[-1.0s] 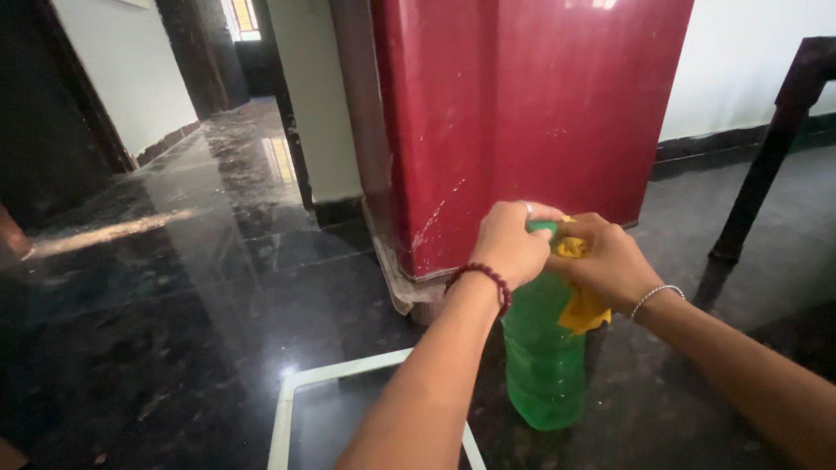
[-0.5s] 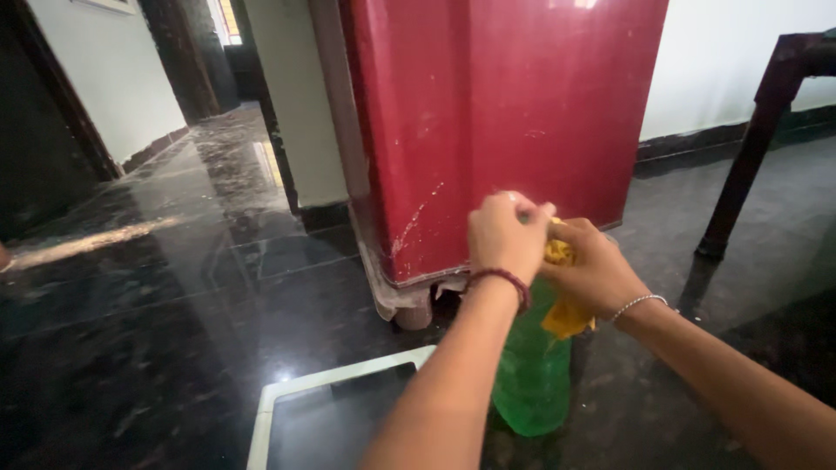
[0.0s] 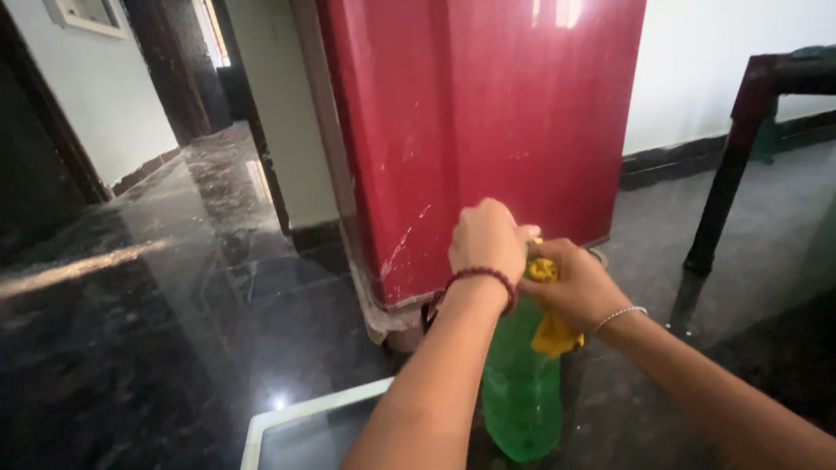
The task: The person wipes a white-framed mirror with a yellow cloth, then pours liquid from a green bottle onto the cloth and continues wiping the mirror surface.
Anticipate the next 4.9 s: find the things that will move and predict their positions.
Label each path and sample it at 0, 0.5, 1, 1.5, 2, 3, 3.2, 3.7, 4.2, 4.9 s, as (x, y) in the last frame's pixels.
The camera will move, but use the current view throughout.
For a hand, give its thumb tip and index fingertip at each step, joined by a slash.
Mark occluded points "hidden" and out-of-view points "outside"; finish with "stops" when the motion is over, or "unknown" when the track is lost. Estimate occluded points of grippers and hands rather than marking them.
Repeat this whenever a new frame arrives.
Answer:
yellow cloth: (553, 317) (576, 311) (607, 261) (603, 269) (541, 293) (396, 452) outside outside outside (332, 459)
green bottle cap: (515, 243) (523, 242) (532, 241) (535, 248) (537, 247) (540, 244) (540, 244) (540, 244) hidden hidden
left hand: (540, 232)/(513, 234) (559, 234)/(545, 230) (577, 263)/(536, 223) (561, 306)/(540, 259) (554, 303)/(532, 257) outside/(368, 423) (373, 458)/(366, 435) outside outside/(442, 465) (377, 423)/(357, 399)
right hand: (517, 289)/(522, 266) (535, 276)/(547, 266) (540, 252)/(521, 234) (546, 266)/(530, 250) (517, 260)/(545, 257) (401, 432)/(391, 416) (410, 424)/(401, 409) (441, 464)/(470, 467) (446, 441)/(452, 420) outside/(467, 461)

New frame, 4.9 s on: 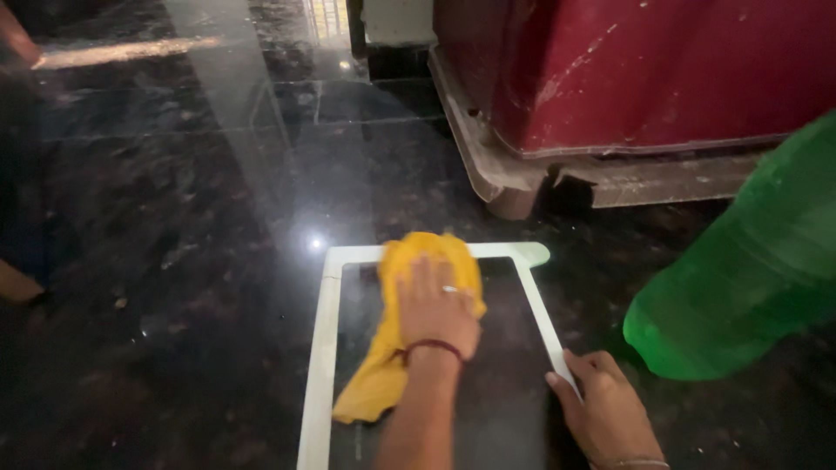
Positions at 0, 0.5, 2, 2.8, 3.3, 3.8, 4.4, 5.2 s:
yellow cloth: (408, 313) (489, 370) (464, 397) (510, 393) outside (499, 452) (539, 375) (508, 326)
white-framed glass panel: (451, 379) (451, 379) (451, 379) (449, 385) (460, 388) (448, 383) (440, 374) (420, 251)
left hand: (466, 289)/(443, 257) (530, 419)/(525, 365) (385, 385)/(380, 342) (337, 380)/(332, 387) (340, 367)/(331, 369) (339, 388)/(331, 395) (340, 374)/(337, 384) (343, 168)/(326, 129)
right hand: (553, 374)/(567, 356) (567, 374)/(567, 353) (470, 398)/(468, 356) (529, 441)/(522, 390) outside outside/(525, 461) (555, 392)/(577, 359) (544, 317)/(534, 314)

